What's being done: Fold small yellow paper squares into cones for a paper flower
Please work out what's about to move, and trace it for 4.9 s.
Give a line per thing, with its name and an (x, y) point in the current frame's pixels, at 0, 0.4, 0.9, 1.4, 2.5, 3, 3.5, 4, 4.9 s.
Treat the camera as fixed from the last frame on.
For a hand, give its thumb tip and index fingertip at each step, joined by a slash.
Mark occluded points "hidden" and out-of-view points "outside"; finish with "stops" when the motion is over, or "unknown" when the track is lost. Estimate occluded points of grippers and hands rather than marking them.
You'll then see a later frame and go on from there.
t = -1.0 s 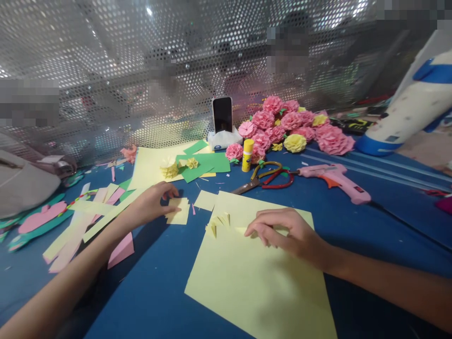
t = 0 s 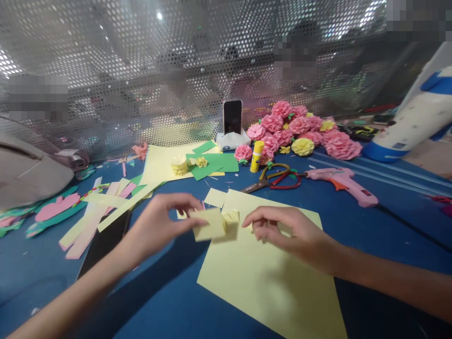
small yellow paper square: (209, 224) (240, 269) (238, 266) (238, 274) (236, 272) (237, 273) (237, 276) (224, 276) (237, 277)
left hand: (207, 216)/(201, 218) (233, 260)/(230, 261) (220, 283)/(235, 274) (233, 284)/(235, 273) (229, 283)/(231, 281) (226, 285)/(231, 283) (234, 307)/(237, 289) (233, 305)/(232, 289) (228, 277)/(226, 267)
right hand: (252, 227)/(245, 230) (238, 257)/(246, 259) (260, 274)/(249, 278) (254, 291)/(247, 283) (265, 269)/(251, 288) (264, 273)/(250, 290) (256, 300)/(254, 293) (234, 297)/(223, 271) (245, 268)/(251, 273)

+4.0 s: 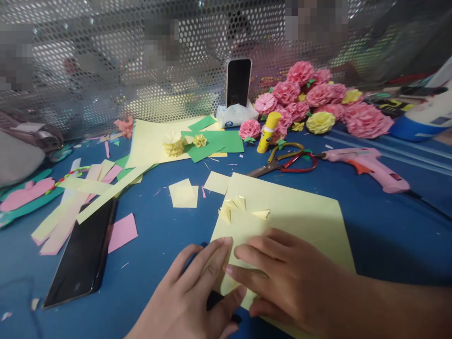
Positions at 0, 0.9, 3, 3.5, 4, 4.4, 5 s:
small yellow paper square: (232, 279) (247, 278) (255, 285) (254, 286) (255, 281) (244, 285) (246, 282)
left hand: (243, 312)/(241, 291) (234, 275)/(234, 265) unknown
right hand: (245, 304)/(230, 269) (256, 267)/(264, 274) (277, 284)/(263, 287) (274, 286)/(272, 288) (278, 297)/(273, 292) (261, 307)/(242, 277) (289, 286)/(271, 275)

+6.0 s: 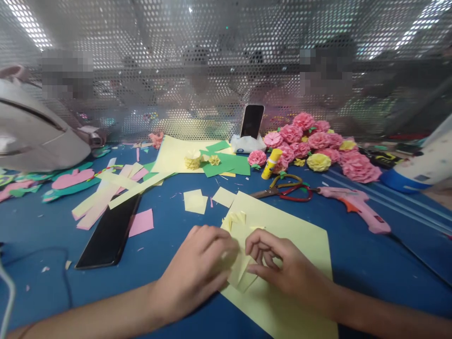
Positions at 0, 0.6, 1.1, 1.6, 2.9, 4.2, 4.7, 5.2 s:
small yellow paper square: (239, 267) (236, 264) (240, 274) (244, 274) (249, 268) (247, 275) stops
left hand: (225, 260)/(237, 255) (236, 277)/(238, 248) (232, 266)/(228, 270) (233, 275)/(242, 277) (236, 265)/(230, 269) (240, 287)/(243, 285) (235, 291)/(242, 287) (220, 290)/(229, 289)
right hand: (245, 265)/(248, 257) (245, 266)/(239, 250) (247, 263)/(252, 272) (264, 277)/(249, 278) (254, 283)/(277, 281) (263, 274)/(250, 273) (260, 285)/(249, 277) (271, 274)/(275, 281)

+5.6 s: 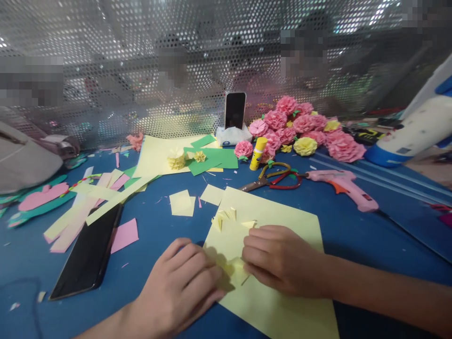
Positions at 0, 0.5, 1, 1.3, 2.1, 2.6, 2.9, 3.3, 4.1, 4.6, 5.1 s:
left hand: (225, 283)/(226, 276) (232, 290)/(230, 273) (230, 304)/(232, 288) (238, 310)/(234, 291) (225, 287)/(226, 271) (231, 310)/(230, 283) (240, 315)/(250, 311) (239, 311)/(240, 281) (233, 301)/(235, 279) (236, 305)/(238, 279) (234, 310)/(241, 281)
right hand: (244, 262)/(255, 267) (242, 271)/(250, 271) (243, 262)/(241, 270) (244, 267)/(239, 269) (261, 315)/(263, 317) (249, 265)/(245, 277) (243, 267)/(242, 276) (246, 264)/(247, 277) (251, 272)/(247, 277) (251, 272)/(247, 278) (253, 282)/(253, 282)

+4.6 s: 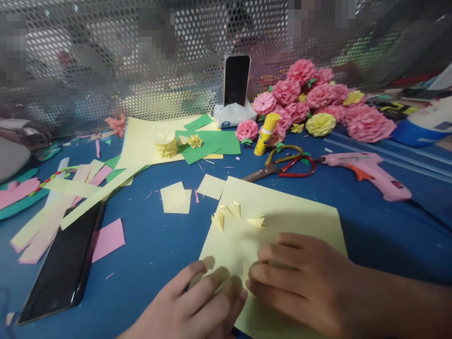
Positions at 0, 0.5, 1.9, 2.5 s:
left hand: (246, 328)/(245, 291) (242, 335)/(249, 293) (241, 322)/(252, 289) (239, 317)/(254, 293)
right hand: (265, 291)/(257, 290) (267, 299)/(263, 292) (252, 266)/(256, 275) (256, 267)/(257, 275)

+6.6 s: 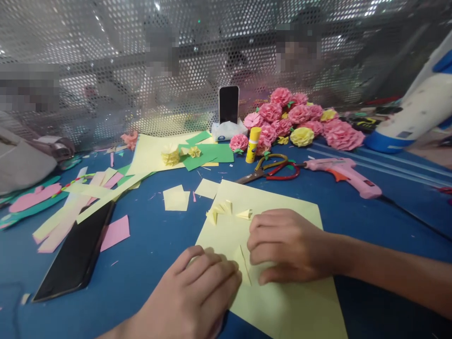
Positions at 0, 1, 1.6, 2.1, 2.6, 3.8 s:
small yellow paper square: (242, 265) (235, 262) (242, 270) (245, 273) (244, 266) (241, 272)
left hand: (231, 291)/(244, 275) (222, 278)/(231, 268) (223, 291)/(238, 279) (229, 299)/(241, 284) (225, 299)/(242, 279) (224, 299)/(244, 281)
right hand: (254, 277)/(255, 265) (246, 258)/(240, 262) (264, 273)/(253, 275) (245, 279)/(243, 268) (258, 272)/(250, 274) (248, 264)/(249, 265)

